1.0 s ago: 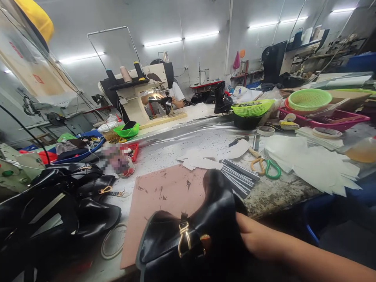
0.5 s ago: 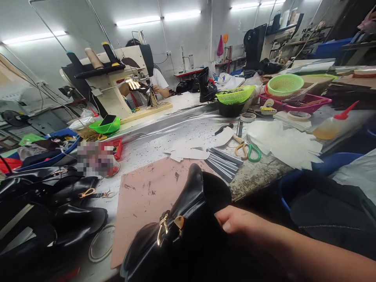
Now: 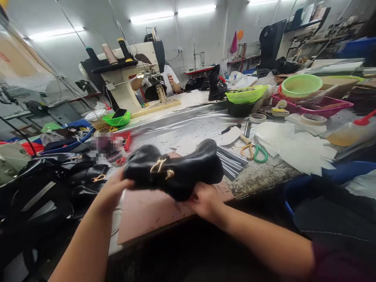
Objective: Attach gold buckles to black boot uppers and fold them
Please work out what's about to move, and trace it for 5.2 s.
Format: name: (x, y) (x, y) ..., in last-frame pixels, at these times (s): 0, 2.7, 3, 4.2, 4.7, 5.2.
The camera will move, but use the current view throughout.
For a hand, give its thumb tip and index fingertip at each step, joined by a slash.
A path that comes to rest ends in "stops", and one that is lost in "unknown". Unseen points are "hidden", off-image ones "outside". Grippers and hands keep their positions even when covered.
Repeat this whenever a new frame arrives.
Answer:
black boot upper with gold buckle: (173, 170) (168, 176) (167, 178) (176, 171) (178, 183) (172, 187)
right hand: (185, 205)/(186, 202) (193, 196)/(184, 192) (185, 178)/(177, 172) (188, 197)/(184, 179) (185, 188)/(179, 179) (201, 206)/(200, 210)

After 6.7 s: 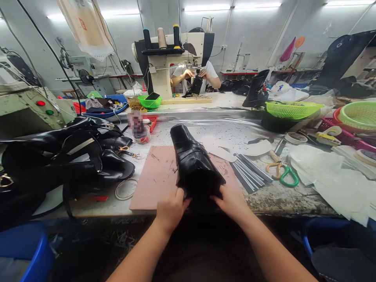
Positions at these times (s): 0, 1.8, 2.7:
left hand: (190, 197)/(186, 197) (188, 213)/(184, 184) (175, 191)/(169, 169)
right hand: (213, 195)/(208, 187) (198, 195)/(185, 192) (217, 168)/(208, 161)

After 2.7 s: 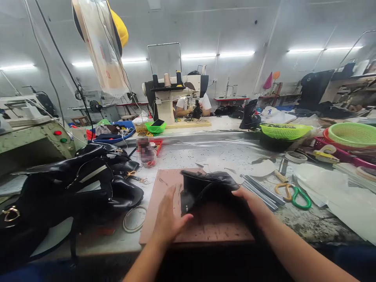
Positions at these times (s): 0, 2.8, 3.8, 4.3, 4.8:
black boot upper with gold buckle: (209, 190) (197, 192) (202, 190) stops
left hand: (192, 219)/(184, 194) (208, 229)/(212, 220) (195, 204)/(203, 200) (197, 198)/(201, 196) (204, 209)/(206, 209)
right hand: (232, 192)/(221, 185) (197, 231)/(187, 218) (215, 222)/(207, 207) (214, 216)/(210, 213) (213, 209)/(211, 209)

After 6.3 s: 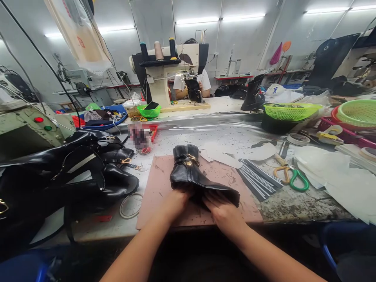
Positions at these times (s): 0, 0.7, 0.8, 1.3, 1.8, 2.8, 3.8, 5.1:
left hand: (187, 195)/(197, 191) (203, 207)/(208, 193) (204, 208)/(208, 193) (209, 205)/(212, 197) (210, 203)/(216, 196) (213, 208)/(218, 200) (212, 204)/(216, 200) (211, 232)/(212, 203)
right hand: (215, 207)/(201, 198) (218, 203)/(213, 201) (218, 199)/(214, 200) (222, 204)/(216, 202) (221, 203)/(217, 204) (225, 205)/(219, 207) (225, 205)/(220, 207) (231, 213)/(217, 205)

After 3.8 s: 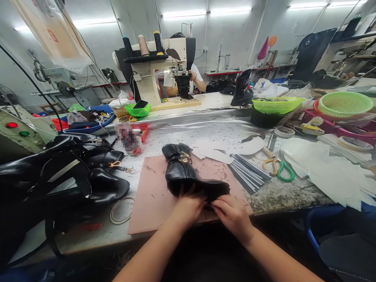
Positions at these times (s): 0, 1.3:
left hand: (204, 202)/(208, 198) (203, 231)/(204, 201)
right hand: (216, 203)/(212, 206) (222, 210)/(209, 203)

